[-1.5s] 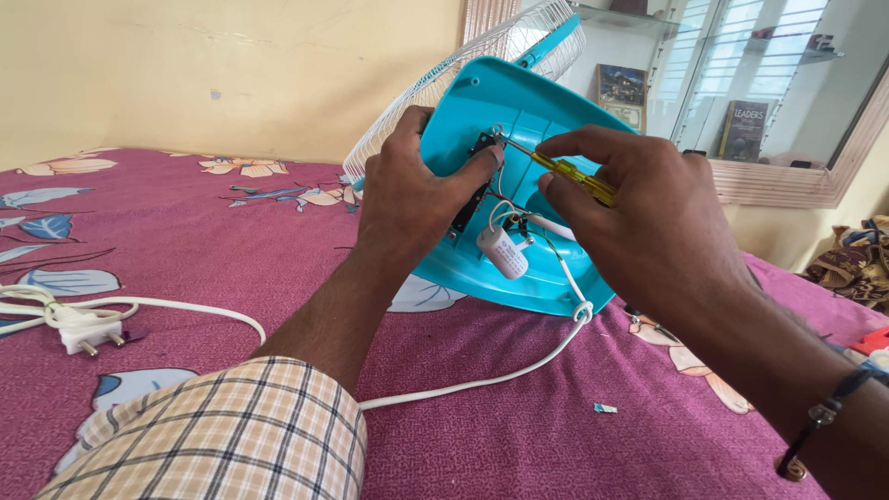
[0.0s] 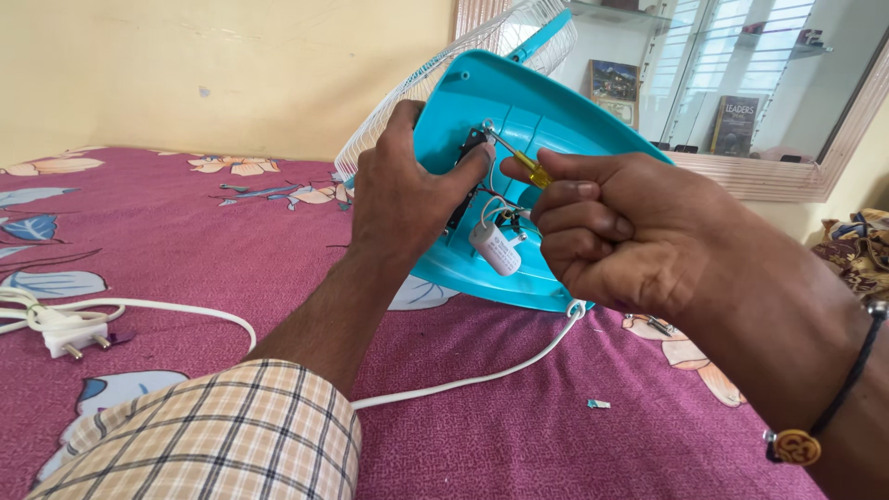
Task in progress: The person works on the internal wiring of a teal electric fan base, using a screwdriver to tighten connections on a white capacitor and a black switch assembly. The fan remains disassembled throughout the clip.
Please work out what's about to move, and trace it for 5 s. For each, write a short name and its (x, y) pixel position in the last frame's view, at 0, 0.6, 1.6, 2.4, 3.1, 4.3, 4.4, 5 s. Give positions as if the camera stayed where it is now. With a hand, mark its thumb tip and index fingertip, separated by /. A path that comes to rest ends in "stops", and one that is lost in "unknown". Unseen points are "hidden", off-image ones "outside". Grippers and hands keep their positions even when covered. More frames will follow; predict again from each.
yellow-handled screwdriver: (535, 171) (581, 186) (558, 164) (527, 185) (587, 152) (560, 162) stops
left hand: (486, 151)/(440, 124) (492, 153)/(443, 124) (469, 139)/(441, 128) (470, 141)/(441, 128) (490, 148)/(444, 124) (499, 152)/(447, 125) stops
right hand: (549, 151)/(539, 175) (565, 163)/(551, 156) (533, 163)/(522, 151) (546, 170)/(507, 176) (575, 178)/(574, 125) (553, 178)/(542, 155) (559, 175)/(547, 150) (560, 174)/(547, 145)

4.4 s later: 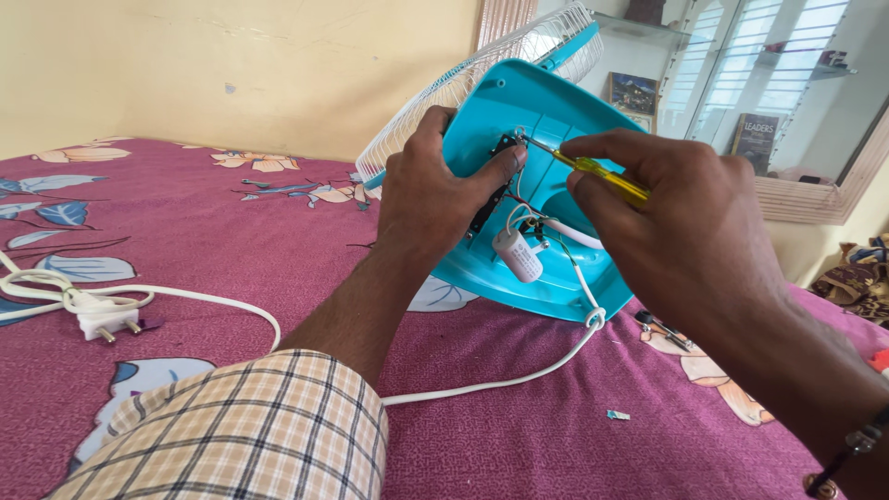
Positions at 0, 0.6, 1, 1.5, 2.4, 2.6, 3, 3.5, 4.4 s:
yellow-handled screwdriver: (589, 168) (587, 169) (591, 171) (589, 170) (577, 162) (567, 168) (541, 170) (578, 182) (586, 169)
right hand: (585, 184)/(572, 160) (586, 183)/(573, 155) (587, 185)/(574, 156) (584, 182)/(571, 153) (570, 170)/(553, 154) (559, 175)/(557, 165) (550, 174)/(569, 189) (588, 164)/(592, 187) (577, 186)/(562, 152)

